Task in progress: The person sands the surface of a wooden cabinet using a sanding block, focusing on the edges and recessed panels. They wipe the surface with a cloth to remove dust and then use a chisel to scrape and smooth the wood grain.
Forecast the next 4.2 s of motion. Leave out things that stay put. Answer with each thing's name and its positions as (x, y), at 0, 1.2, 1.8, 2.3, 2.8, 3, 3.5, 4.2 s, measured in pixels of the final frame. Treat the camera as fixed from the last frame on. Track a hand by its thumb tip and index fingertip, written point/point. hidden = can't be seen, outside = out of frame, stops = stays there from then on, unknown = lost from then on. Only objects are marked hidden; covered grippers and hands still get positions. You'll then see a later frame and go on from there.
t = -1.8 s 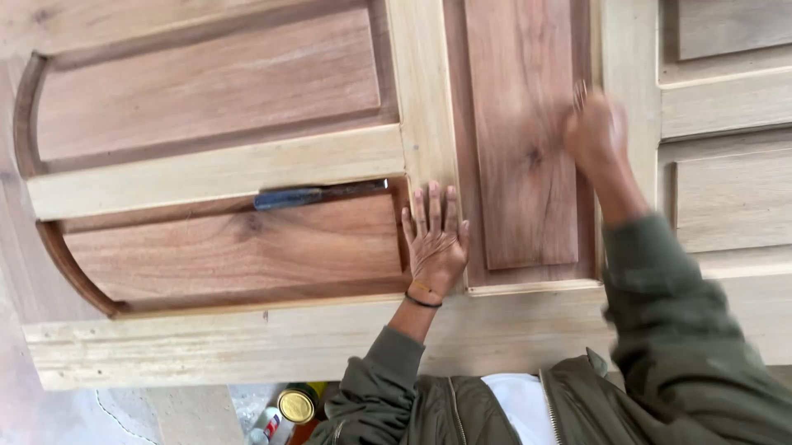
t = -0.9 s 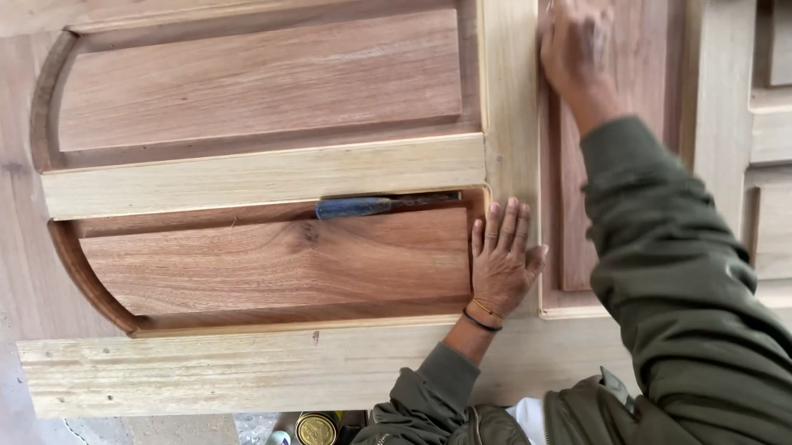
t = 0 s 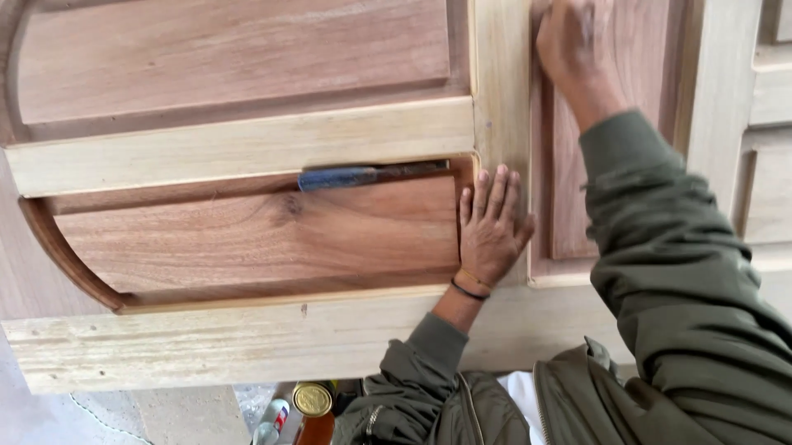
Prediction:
folded brown sandpaper: hidden hidden (655, 14) (690, 64) (578, 171) (568, 171) (565, 53) (567, 115)
left hand: (533, 211)/(517, 172) (537, 227)/(520, 195) (537, 224)/(522, 195) (534, 232)/(519, 202) (540, 231)/(524, 199) (543, 232)/(527, 200) (539, 224)/(524, 193) (536, 226)/(521, 193)
right hand: (550, 31)/(552, 16) (592, 46)/outside (616, 75)/(630, 33) (728, 51)/(711, 52) (606, 185)/(584, 168) (576, 193)/(572, 160) (586, 88)/(568, 42) (573, 137)/(570, 102)

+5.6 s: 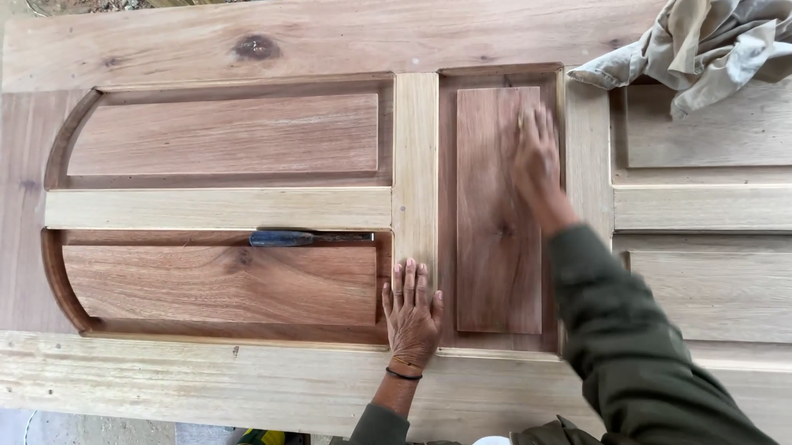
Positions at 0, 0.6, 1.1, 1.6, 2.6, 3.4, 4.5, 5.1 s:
folded brown sandpaper: (523, 119) (513, 134) (497, 309) (486, 311) (460, 284) (483, 330) (526, 273) (524, 220)
right hand: (520, 136)/(522, 114) (513, 154)/(514, 132) (500, 329)/(498, 303) (488, 333)/(486, 308) (466, 305)/(461, 281) (483, 347)/(482, 321) (525, 295)/(525, 273) (530, 242)/(526, 218)

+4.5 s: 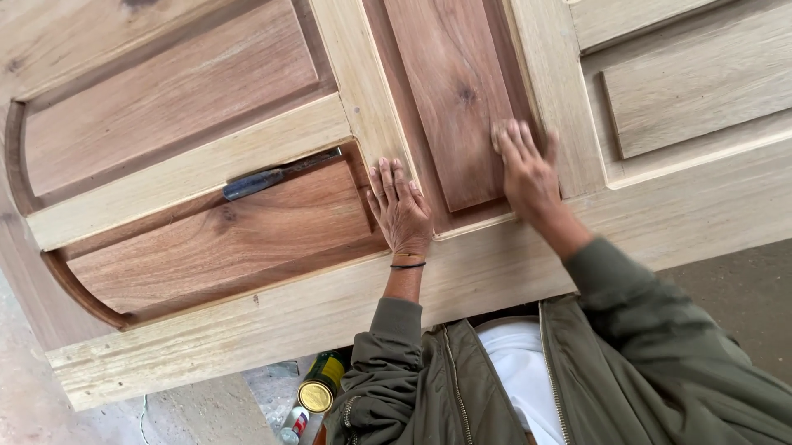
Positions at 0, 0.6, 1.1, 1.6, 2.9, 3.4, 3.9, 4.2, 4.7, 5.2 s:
folded brown sandpaper: (501, 133) (483, 77) (472, 114) (423, 210) (417, 182) (429, 195) (441, 207) (436, 212) (434, 208) (396, 85)
left hand: (412, 185)/(395, 160) (422, 184)/(396, 160) (423, 186)/(395, 160) (431, 231)/(394, 208) (357, 183)/(337, 166) (363, 183)/(339, 165) (358, 180)/(339, 163) stops
right hand: (506, 157)/(500, 134) (496, 99)/(483, 74) (487, 134)/(473, 113) (440, 229)/(421, 210) (425, 184)/(416, 166) outside (450, 207)/(442, 192) (430, 219)/(436, 207) (431, 215)/(437, 216) (397, 95)/(409, 101)

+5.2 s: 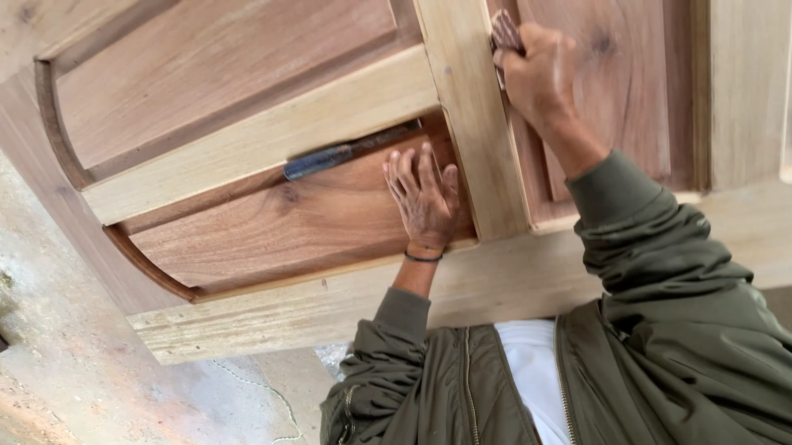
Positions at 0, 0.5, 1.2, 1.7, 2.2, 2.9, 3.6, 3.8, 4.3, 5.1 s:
folded brown sandpaper: (505, 37) (521, 116) (541, 214) (540, 222) (536, 217) (711, 159) (699, 135) (701, 119) (700, 135) (700, 164)
left hand: (451, 168)/(425, 146) (453, 170)/(424, 146) (449, 168)/(424, 144) (449, 167)/(422, 145) (449, 167)/(424, 144) (448, 168)/(424, 144) (446, 166)/(424, 143) (445, 166)/(424, 143) (443, 163)/(422, 140) (483, 173)/(460, 142)
right hand: (502, 50)/(523, 61) outside (547, 224)/(548, 225) (533, 223)/(552, 240) (527, 211)/(539, 228) (714, 154)/(714, 162) (707, 125)/(709, 138) (700, 109)/(703, 120) outside (694, 168)/(692, 159)

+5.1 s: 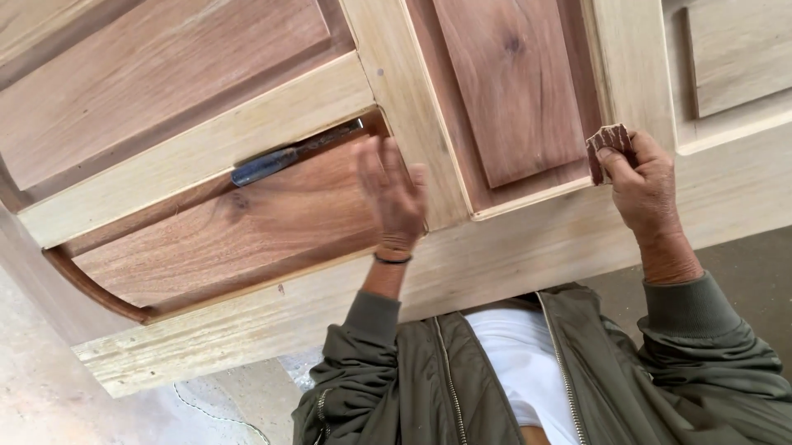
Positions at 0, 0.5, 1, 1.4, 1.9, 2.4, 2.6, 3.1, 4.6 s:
folded brown sandpaper: (608, 146) (538, 160) (440, 156) outside (420, 124) (389, 94) (415, 171) hidden (343, 271)
left hand: (421, 168)/(396, 141) (480, 224)/(467, 200) (367, 198)/(328, 178) (381, 194)/(329, 177) (383, 196)/(331, 178) (307, 236)/(276, 222) (306, 236)/(274, 223) (304, 236)/(275, 222) (291, 302)/(250, 294)
right hand: (604, 150)/(601, 143) (536, 163)/(532, 150) (445, 175)/(438, 147) outside (443, 153)/(416, 127) (416, 116)/(391, 95) (431, 189)/(409, 169) (374, 93)/(347, 68) (368, 281)/(342, 277)

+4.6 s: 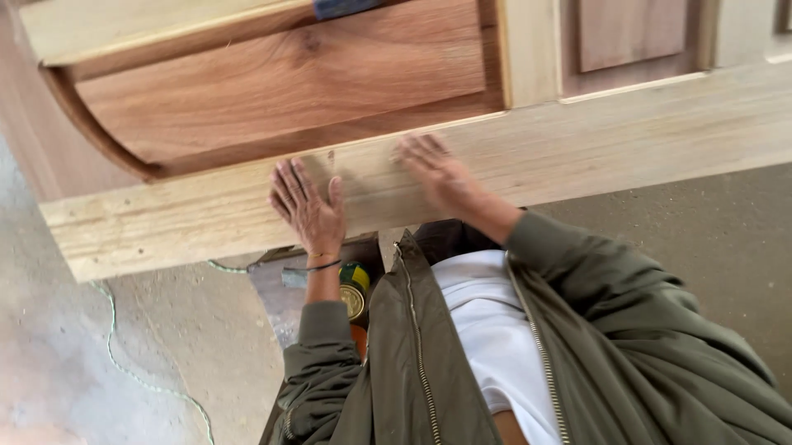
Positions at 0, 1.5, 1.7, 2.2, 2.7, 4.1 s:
folded brown sandpaper: (405, 150) outside outside outside outside outside
left hand: (336, 179)/(294, 160) (717, 117)/(730, 69) (709, 105)/(721, 55) outside outside outside
right hand: (426, 168)/(405, 153) outside outside outside outside outside

